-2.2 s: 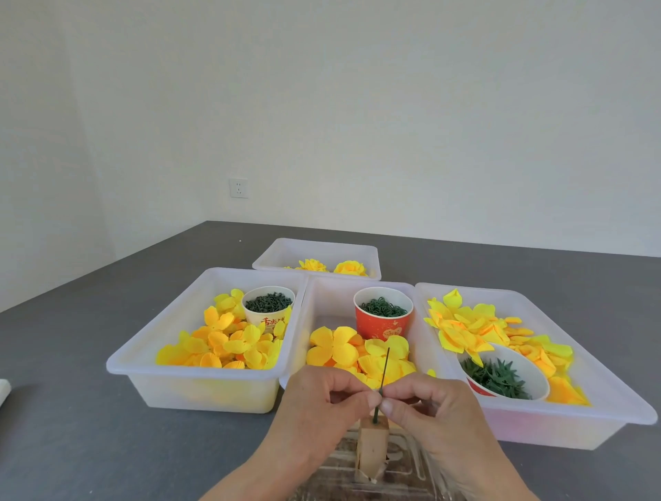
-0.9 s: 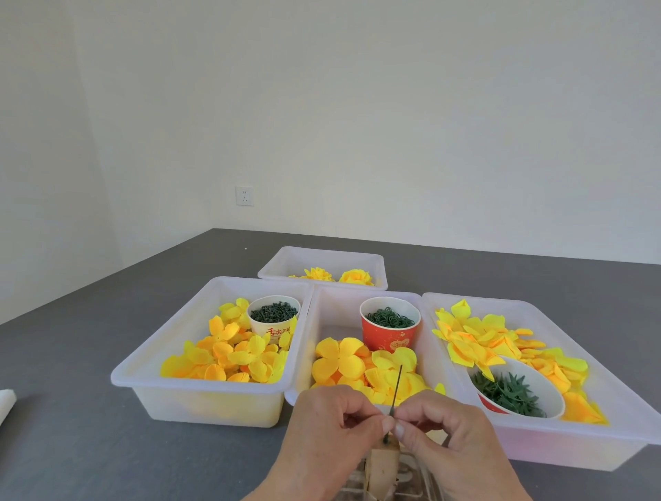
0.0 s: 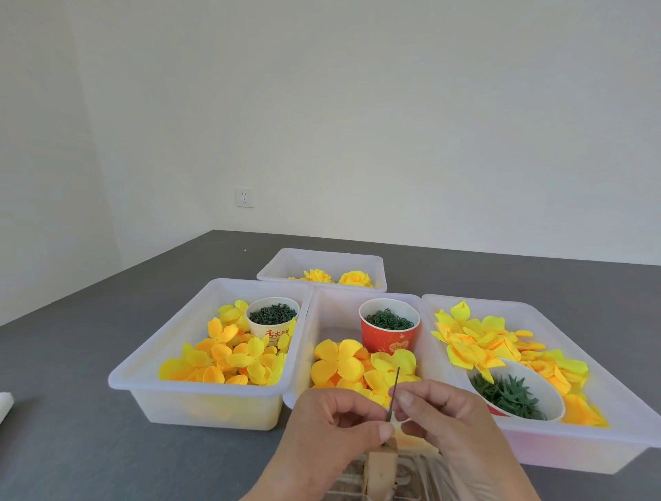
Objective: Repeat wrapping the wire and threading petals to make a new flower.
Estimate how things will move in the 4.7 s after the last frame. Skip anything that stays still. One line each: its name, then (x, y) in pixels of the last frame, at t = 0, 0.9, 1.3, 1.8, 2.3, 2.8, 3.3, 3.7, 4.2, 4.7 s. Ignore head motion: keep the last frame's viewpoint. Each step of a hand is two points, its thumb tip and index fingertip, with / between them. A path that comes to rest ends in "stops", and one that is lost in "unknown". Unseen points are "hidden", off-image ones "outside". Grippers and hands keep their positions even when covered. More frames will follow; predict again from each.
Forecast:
yellow four-lobed fabric petal: (252, 357) (252, 357) (252, 357) (252, 357) (252, 357) (259, 340) (259, 335) (251, 327) (257, 328) (279, 319)
left hand: (404, 439)/(396, 428) (395, 425)/(396, 431) (355, 396)/(360, 399) (275, 341)/(278, 344) (251, 356)/(239, 350) (237, 340)/(236, 342) (226, 327)/(230, 331) (210, 332)/(234, 318) (249, 325)/(247, 318) (278, 328)/(279, 302)
right hand: (396, 405)/(383, 399) (383, 419)/(378, 428) (387, 419)/(380, 419) (372, 389)/(368, 386) (370, 378)/(366, 376) (372, 386)/(369, 384) (370, 388)/(368, 384) (369, 389)/(367, 387) (369, 389)/(367, 386) (373, 381)/(370, 383)

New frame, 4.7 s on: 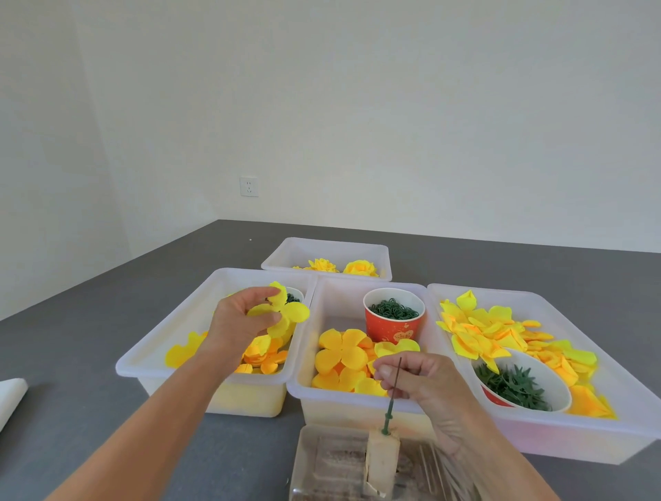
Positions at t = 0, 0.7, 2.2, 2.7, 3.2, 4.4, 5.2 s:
yellow four-lobed fabric petal: (280, 309) (360, 312) (391, 318) (407, 321) (413, 327) (416, 370) (409, 378)
left hand: (281, 317)/(282, 292) (361, 322)/(359, 296) (374, 320)/(374, 301) (385, 322)/(382, 296) (402, 310)/(391, 317) (395, 344)/(394, 351) (395, 362)/(395, 362)
right hand: (376, 371)/(372, 373) (362, 318)/(377, 304) (407, 330)/(398, 305) (394, 319)/(398, 322) (398, 315)/(410, 323) (392, 352)/(395, 348) (391, 356)/(391, 359)

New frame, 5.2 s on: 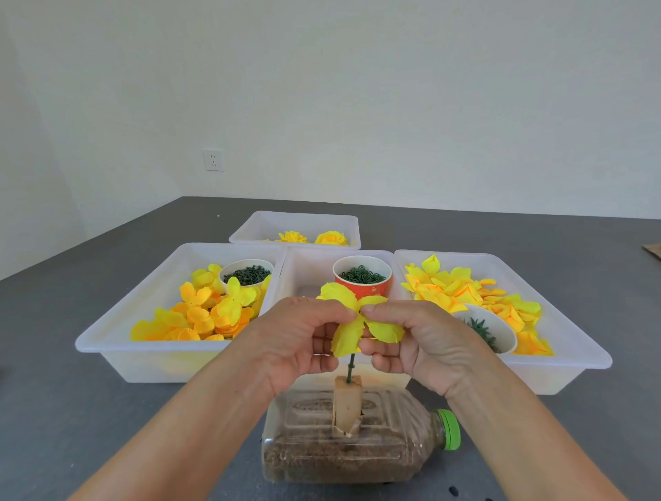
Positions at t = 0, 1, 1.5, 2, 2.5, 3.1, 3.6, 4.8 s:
yellow four-lobed fabric petal: (358, 316) (356, 337) (355, 351) (355, 355) (354, 366) stops
left hand: (357, 316)/(357, 316) (353, 337)/(350, 337) (351, 350)/(344, 347) (353, 358)/(346, 354) (349, 365)/(344, 362) stops
right hand: (354, 311)/(354, 313) (350, 337)/(350, 340) (349, 352)/(349, 353) (348, 357)/(352, 355) (348, 365)/(351, 360) (350, 371)/(355, 367) (349, 371)/(354, 366) (349, 368)/(347, 346)

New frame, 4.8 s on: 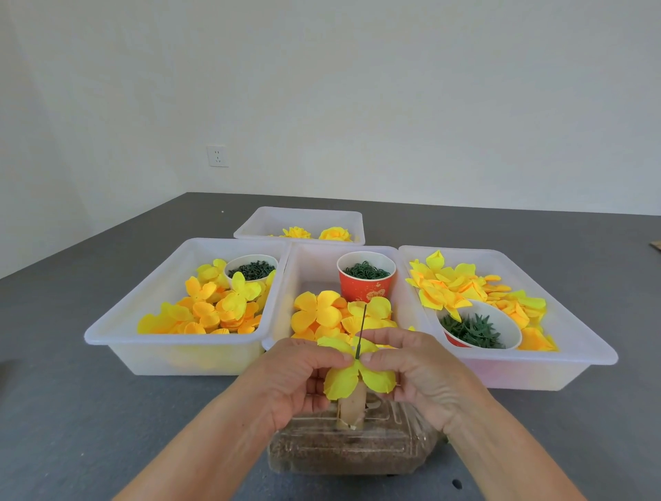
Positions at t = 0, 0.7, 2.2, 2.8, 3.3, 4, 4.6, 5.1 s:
small round green plastic cap: hidden hidden hidden hidden hidden hidden (361, 256) (383, 256)
left hand: (353, 362)/(350, 360) (353, 362)/(351, 355) (361, 364)/(358, 359) (338, 321)/(356, 318) (331, 295)/(349, 291) (327, 295)/(344, 292) (327, 296)/(342, 293) (351, 273)/(357, 264)
right hand: (353, 362)/(351, 340) (355, 365)/(353, 340) (356, 366)/(359, 360) (370, 263)/(364, 270) (366, 267)/(365, 269) (365, 272)/(360, 274) (367, 252)/(360, 254) (380, 258)/(376, 252)

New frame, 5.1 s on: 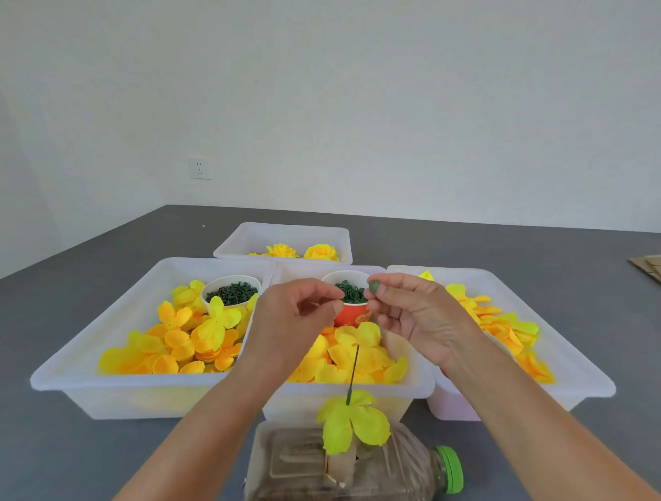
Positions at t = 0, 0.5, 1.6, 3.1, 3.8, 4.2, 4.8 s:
small round green plastic cap: (374, 286) (401, 316) (380, 338) (351, 350) (353, 348) (355, 357) (354, 364)
left hand: (339, 305)/(346, 296) (423, 333)/(401, 314) (373, 348)/(394, 330) (357, 369)/(349, 340) (356, 369)/(352, 340) (355, 369)/(351, 344) (352, 370)/(355, 351)
right hand: (371, 289)/(366, 281) (402, 326)/(395, 306) (379, 360)/(376, 331) (349, 364)/(347, 347) (348, 361)/(350, 345) (350, 371)/(350, 356) (345, 380)/(345, 363)

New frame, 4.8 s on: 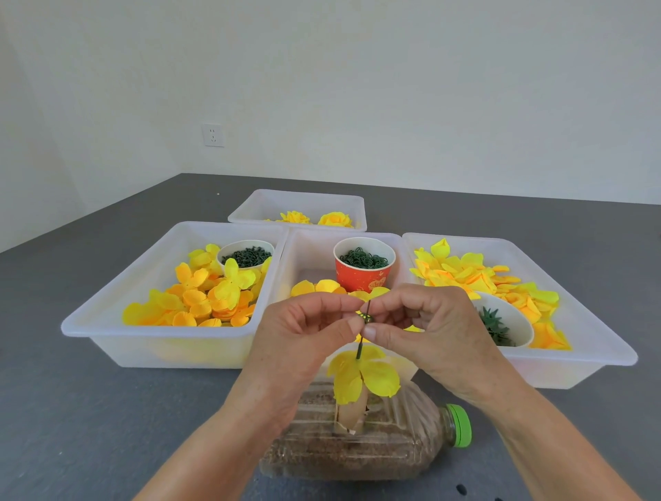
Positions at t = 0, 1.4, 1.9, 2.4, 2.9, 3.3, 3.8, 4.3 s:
small round green plastic cap: (367, 318) (368, 305) (368, 307) (364, 327) (363, 344) (359, 344) (358, 348) (360, 356)
left hand: (365, 324)/(368, 305) (365, 317)/(371, 300) (373, 300)/(376, 293) (366, 315)/(371, 315) (357, 347)/(365, 337) (358, 352)/(369, 342) (358, 354)/(362, 345) (358, 353)/(362, 349)
right hand: (358, 334)/(358, 317) (368, 320)/(365, 301) (366, 324)/(368, 306) (366, 340)/(367, 323) (355, 359)/(364, 346) (356, 358)/(361, 349) (355, 359)/(355, 353) (355, 354)/(357, 357)

